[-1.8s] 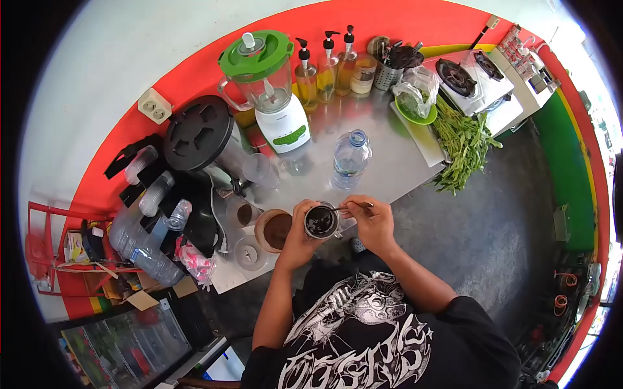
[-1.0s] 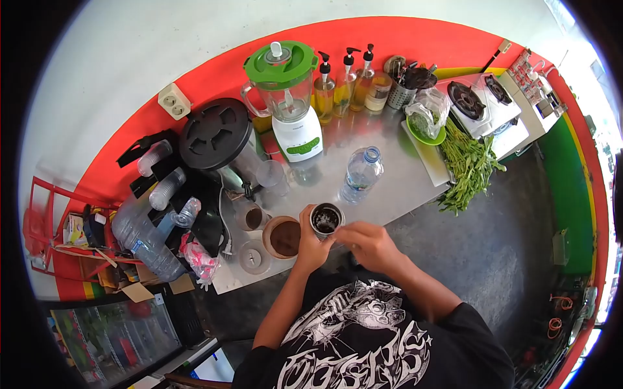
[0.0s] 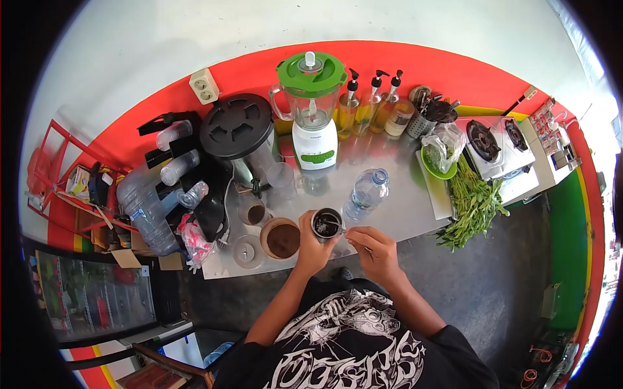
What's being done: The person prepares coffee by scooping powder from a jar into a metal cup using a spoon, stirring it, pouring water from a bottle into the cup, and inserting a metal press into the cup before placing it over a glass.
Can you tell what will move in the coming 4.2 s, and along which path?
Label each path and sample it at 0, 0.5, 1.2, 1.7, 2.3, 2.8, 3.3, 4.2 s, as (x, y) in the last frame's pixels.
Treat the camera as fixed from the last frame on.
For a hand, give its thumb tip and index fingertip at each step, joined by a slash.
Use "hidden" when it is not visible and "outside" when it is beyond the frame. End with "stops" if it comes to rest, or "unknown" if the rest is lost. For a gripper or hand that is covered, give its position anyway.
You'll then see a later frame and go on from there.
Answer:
metal spoon: (343, 230) (347, 229) (358, 221) (346, 226) (277, 243) (285, 244) (280, 244) (285, 243)
left hand: (338, 235)/(321, 212) (339, 237)/(322, 215) (338, 239)/(315, 214) (287, 254)/(267, 223) (267, 259)/(256, 238) (273, 257)/(263, 245) stops
right hand: (352, 239)/(348, 234) (355, 236)/(352, 230) (376, 215)/(372, 207) (367, 228)/(364, 221) (277, 244)/(277, 236) (290, 245)/(290, 239) (282, 245)/(284, 240) (291, 238)/(291, 235)

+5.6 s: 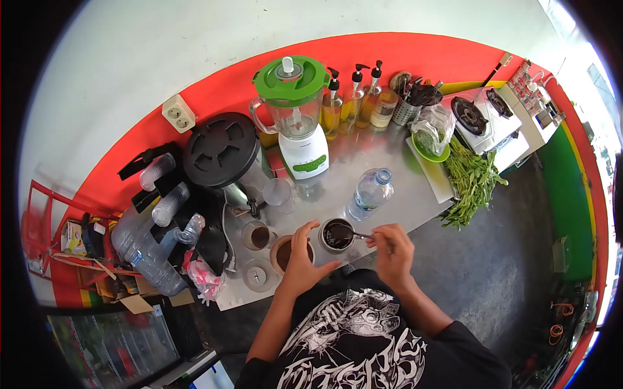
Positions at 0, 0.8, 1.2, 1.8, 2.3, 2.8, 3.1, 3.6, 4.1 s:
metal spoon: (358, 234) (353, 236) (355, 235) (351, 238) (351, 241) (350, 239) (353, 238) (351, 242) (358, 248)
left hand: (336, 261)/(315, 223) (351, 246)/(330, 220) (351, 248)/(332, 220) (352, 246)/(332, 221) (351, 244)/(330, 221) (350, 243)/(331, 219) (353, 246)/(333, 219) (352, 246)/(331, 223) (355, 249)/(334, 225)
right hand: (379, 232)/(377, 228) (353, 239)/(348, 232) (354, 237)/(353, 232) (359, 246)/(354, 239) (363, 252)/(352, 248) (361, 248)/(349, 239) (368, 250)/(354, 242) (362, 252)/(352, 245) (365, 259)/(356, 253)

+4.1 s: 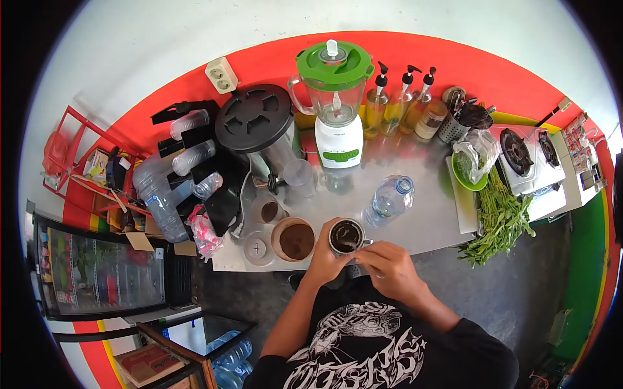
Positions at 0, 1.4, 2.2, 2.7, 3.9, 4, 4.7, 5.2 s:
metal cup with handle: (346, 236) (343, 236) (344, 242) (350, 247) (351, 248) (348, 247) (347, 238) (347, 240)
left hand: (357, 252)/(343, 221) (355, 254)/(345, 220) (355, 256)/(345, 224) (358, 262)/(351, 229) (358, 264)/(352, 230) (358, 264)/(351, 230) (354, 253)/(346, 222) (355, 255)/(348, 223)
right hand: (360, 265)/(353, 256) (355, 247)/(353, 244) (360, 257)/(355, 251) (365, 250)/(360, 245) (375, 254)/(369, 251) (366, 252)/(358, 251) (355, 269)/(347, 256) (355, 271)/(347, 262)

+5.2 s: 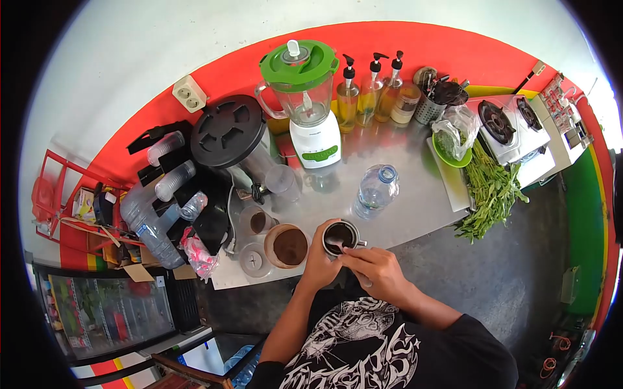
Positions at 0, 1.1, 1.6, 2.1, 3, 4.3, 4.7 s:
metal cup with handle: (340, 238) (341, 238) (353, 232) (338, 232) (333, 229) (331, 240) (332, 237)
metal spoon: (345, 252) (354, 247) (362, 240) (357, 238) (346, 233) (346, 248) (347, 241)
left hand: (350, 252)/(337, 220) (358, 242)/(333, 226) (361, 237)/(341, 222) (350, 247)/(335, 218) (342, 252)/(332, 209) (339, 225)/(347, 226) (321, 243)/(314, 224)
right hand: (352, 268)/(343, 260) (361, 267)/(352, 252) (364, 259)/(360, 243) (370, 259)/(359, 250) (355, 247)/(347, 238) (360, 258)/(348, 253) (357, 255)/(349, 247)

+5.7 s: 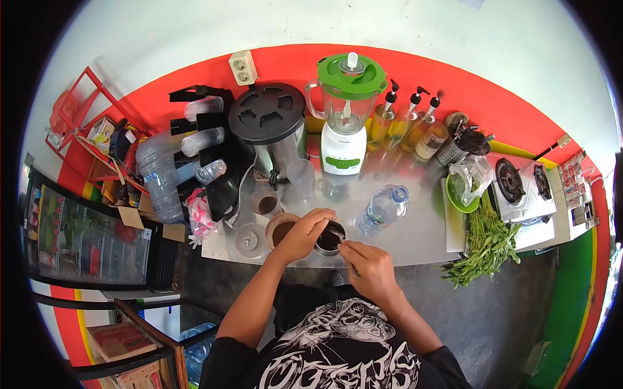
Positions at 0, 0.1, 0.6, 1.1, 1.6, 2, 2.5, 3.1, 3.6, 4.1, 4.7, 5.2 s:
metal spoon: (342, 242) (337, 247) (333, 251) (329, 253) (325, 252) (318, 250) (324, 247) (322, 245) (319, 247) (329, 244) (325, 240) (318, 245)
left hand: (326, 223)/(335, 222) (325, 224)/(334, 223) (322, 224)/(331, 223) (319, 222)/(329, 223) (315, 225)/(319, 218) (315, 231)/(314, 229) (316, 230)/(312, 230) (311, 227)/(311, 227) (311, 228)/(310, 227) (312, 228)/(310, 227) (311, 228)/(310, 227) (312, 222)/(313, 225)
right hand: (347, 259)/(340, 248) (344, 263)/(337, 252) (339, 263)/(334, 256) (336, 268)/(330, 261) (329, 268)/(323, 261) (318, 269)/(317, 262) (323, 264)/(320, 255) (325, 265)/(321, 256) (323, 268)/(319, 259) (327, 264)/(322, 252) (329, 260)/(323, 245) (327, 269)/(317, 254)

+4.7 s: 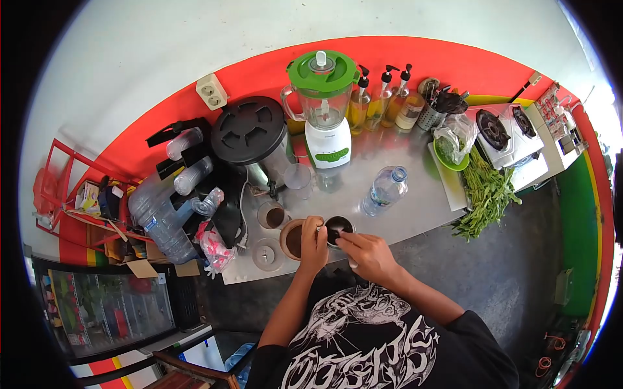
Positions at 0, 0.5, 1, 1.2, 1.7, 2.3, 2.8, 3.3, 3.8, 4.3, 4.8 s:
left hand: (324, 227)/(323, 227) (324, 222)/(325, 224) (325, 222)/(325, 223) (325, 221)/(325, 220) (328, 214)/(328, 213) (330, 216)/(331, 212) (327, 222)/(318, 206) (336, 246)/(326, 213) (330, 237)/(337, 206) (324, 233)/(335, 206) (321, 231)/(335, 207)
right hand: (351, 252)/(342, 241) (351, 261)/(339, 251) (356, 260)/(342, 250) (355, 248)/(345, 239) (355, 260)/(342, 250) (361, 257)/(346, 247) (363, 249)/(349, 238) (362, 246)/(347, 236) (361, 244)/(347, 232) (359, 248)/(348, 236) (358, 250)/(346, 240)

